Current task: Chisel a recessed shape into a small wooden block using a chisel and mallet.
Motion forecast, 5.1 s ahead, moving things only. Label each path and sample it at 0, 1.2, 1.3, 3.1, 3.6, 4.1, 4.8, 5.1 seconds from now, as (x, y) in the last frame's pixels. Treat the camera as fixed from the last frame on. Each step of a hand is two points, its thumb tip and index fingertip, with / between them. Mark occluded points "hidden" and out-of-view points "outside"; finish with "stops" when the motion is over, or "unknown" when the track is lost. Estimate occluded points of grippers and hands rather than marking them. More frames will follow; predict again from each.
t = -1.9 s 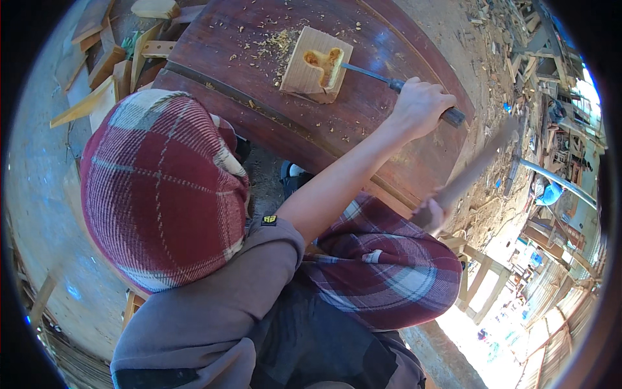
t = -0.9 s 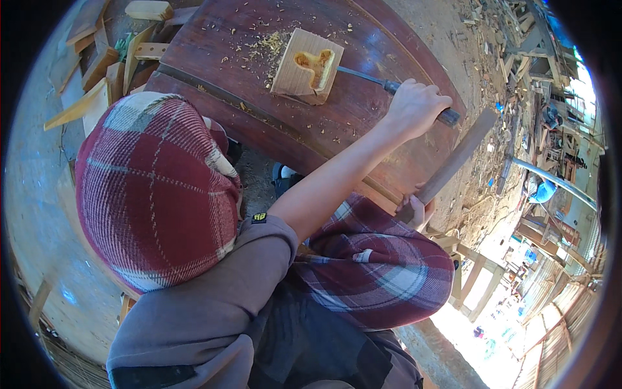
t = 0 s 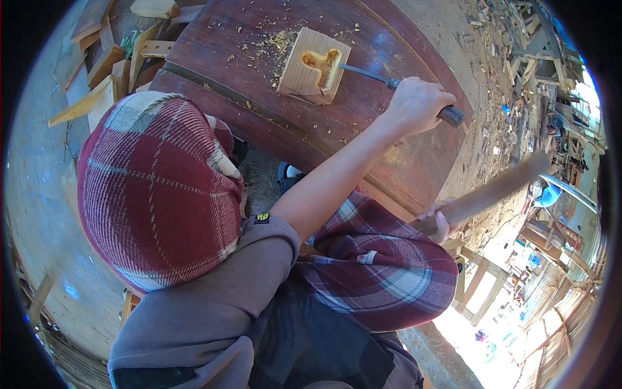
steel chisel with dark handle: (395, 85) (381, 83) (382, 84) (392, 77) (378, 76) (391, 94) (381, 59) (384, 66)
long wooden mallet stick: (483, 196) (427, 154) (461, 170) (475, 189) (438, 147) (433, 156) (381, 142) (365, 147)
left hand: (436, 114)/(442, 106) (422, 111)/(424, 108) (417, 113)/(420, 111) (433, 106)/(436, 101) (420, 101)/(426, 95) (441, 123)/(443, 116) (436, 60)/(419, 50) (434, 71)/(415, 66)
right hand: (429, 207)/(434, 195) (406, 193)/(409, 183) (425, 198)/(428, 186) (419, 195)/(421, 185) (409, 190)/(414, 180) (406, 192)/(411, 183) (372, 194)/(391, 170) (362, 200)/(380, 166)

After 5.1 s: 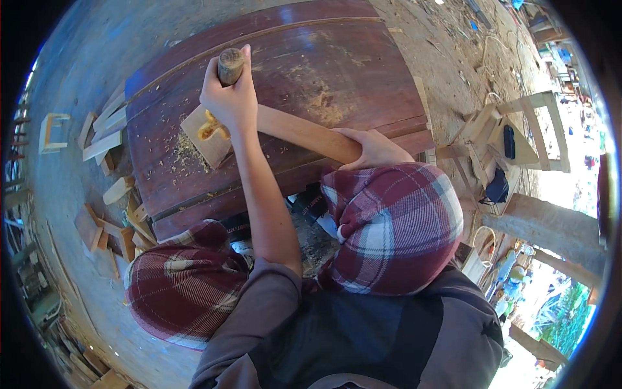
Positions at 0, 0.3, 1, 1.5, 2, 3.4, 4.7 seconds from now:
steel chisel with dark handle: (221, 95) (253, 94) (295, 89) (305, 93) (302, 94) (317, 90) (306, 81)
long wooden mallet stick: (306, 134) (309, 139) (400, 82) (413, 68) (429, 64) (451, 91) (430, 72)
small carved wooden block: (208, 133) (219, 115) (249, 106) stops
left hand: (247, 48)/(238, 62) (302, 54)/(286, 66) (355, 78)/(351, 68) (363, 95)/(362, 79) (359, 95)/(356, 81) (367, 96)/(368, 89) (361, 81)/(362, 66)
right hand: (343, 173)/(336, 132) (349, 174)/(340, 135) (404, 137)/(409, 109) (411, 133)/(414, 106) (412, 138)/(412, 109) (400, 139)/(406, 114) (403, 131)/(406, 114)

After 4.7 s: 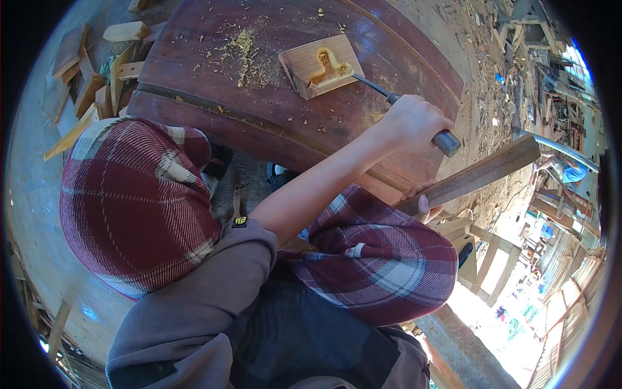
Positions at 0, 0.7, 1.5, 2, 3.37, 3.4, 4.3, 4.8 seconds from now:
steel chisel with dark handle: (394, 99) (400, 99) (396, 96) (396, 96) (318, 36) (314, 33) (320, 27) (354, 39)
long wooden mallet stick: (473, 177) (489, 205) (477, 186) (478, 183) (380, 111) (381, 108) (378, 115) (379, 116)
left hand: (432, 140)/(442, 133) (434, 138)/(439, 134) (433, 138)/(443, 131) (436, 136)/(445, 128) (341, 28)/(342, 24) (338, 25)/(339, 21) (342, 26)/(344, 25) (373, 39)/(375, 40)
right hand: (422, 196)/(430, 185) (414, 189)/(415, 179) (426, 200)/(433, 191) (424, 201)/(429, 191) (361, 150)/(390, 133) (363, 148)/(392, 132) (372, 162)/(395, 135) (371, 163)/(395, 137)

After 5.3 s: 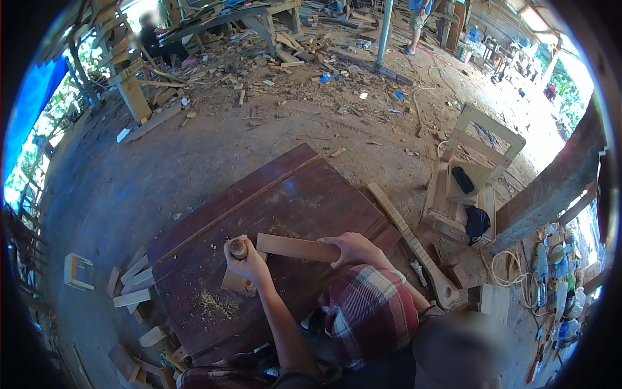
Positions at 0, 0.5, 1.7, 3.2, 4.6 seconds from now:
steel chisel with dark handle: (239, 253) (228, 257) (251, 251) (270, 252) (255, 250)
long wooden mallet stick: (301, 249) (304, 252) (308, 258) (324, 253) (319, 248)
left hand: (243, 240)/(244, 241) (233, 243)/(235, 244) (259, 242)/(259, 241) (297, 233)/(294, 229) (270, 234)/(264, 230)
right hand: (335, 268)/(322, 241) (339, 269)/(325, 243) (341, 270)/(334, 250) (351, 270)/(337, 243) (344, 269)/(334, 244)

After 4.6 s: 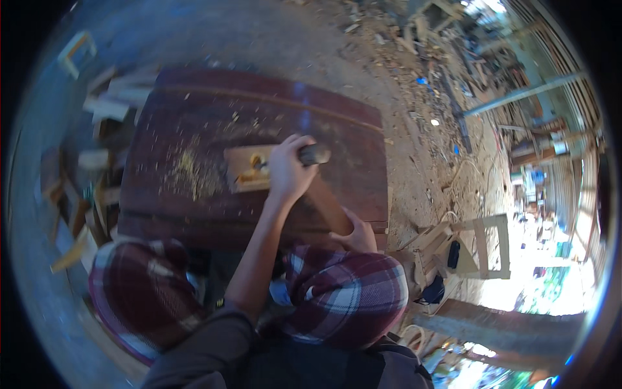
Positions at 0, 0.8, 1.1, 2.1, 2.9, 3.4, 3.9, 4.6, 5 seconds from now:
steel chisel with dark handle: (287, 159) (319, 184) (319, 182) (320, 182) (322, 177) (325, 178) (324, 176) (326, 176) (328, 172)
long wooden mallet stick: (326, 202) (343, 169) (350, 167) (365, 174) (387, 186) (393, 186) (395, 186) (429, 200) (430, 212)
left hand: (314, 157)/(313, 150) (360, 198)/(365, 191) (359, 197)/(365, 189) (360, 192)/(365, 183) (358, 186)/(365, 175) (360, 189)/(368, 177) (360, 185)/(367, 175) (363, 185)/(370, 175) (364, 178)/(370, 171)
right hand: (332, 238)/(340, 210) (336, 224)/(350, 205) (343, 222)/(359, 203) (353, 225)/(372, 208) (373, 226)/(394, 214) (379, 227)/(400, 215) (381, 228)/(402, 214) (389, 235)/(402, 221) (386, 236)/(393, 224)

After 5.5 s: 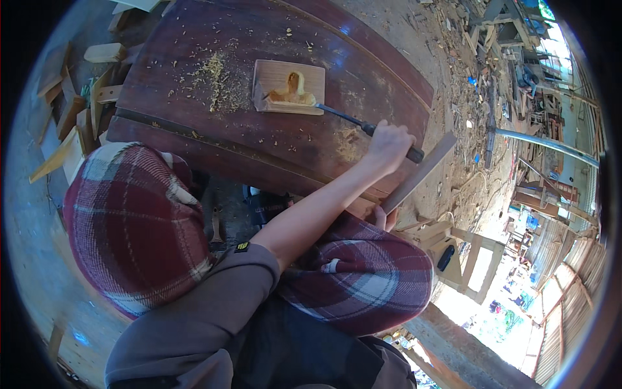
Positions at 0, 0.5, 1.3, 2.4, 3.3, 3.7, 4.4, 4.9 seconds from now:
steel chisel with dark handle: (368, 128) (369, 127) (365, 122) (364, 119) (352, 106) stops
long wooden mallet stick: (416, 176) (446, 208) (426, 186) (452, 223) (421, 176) (428, 179) (438, 182) (453, 207)
left hand: (405, 147)/(411, 148) (403, 146)/(405, 149) (402, 141)/(405, 143) (401, 138)/(409, 137) (392, 123)/(400, 121) (401, 123)/(410, 119) (405, 124)/(415, 115) (405, 128)/(415, 117)
right hand: (381, 211)/(392, 205) (403, 215)/(407, 208) (394, 206)/(394, 199) (417, 221)/(420, 210) (385, 202)/(389, 194) (392, 208)/(394, 197) (398, 212)/(401, 199) (411, 217)/(414, 204)

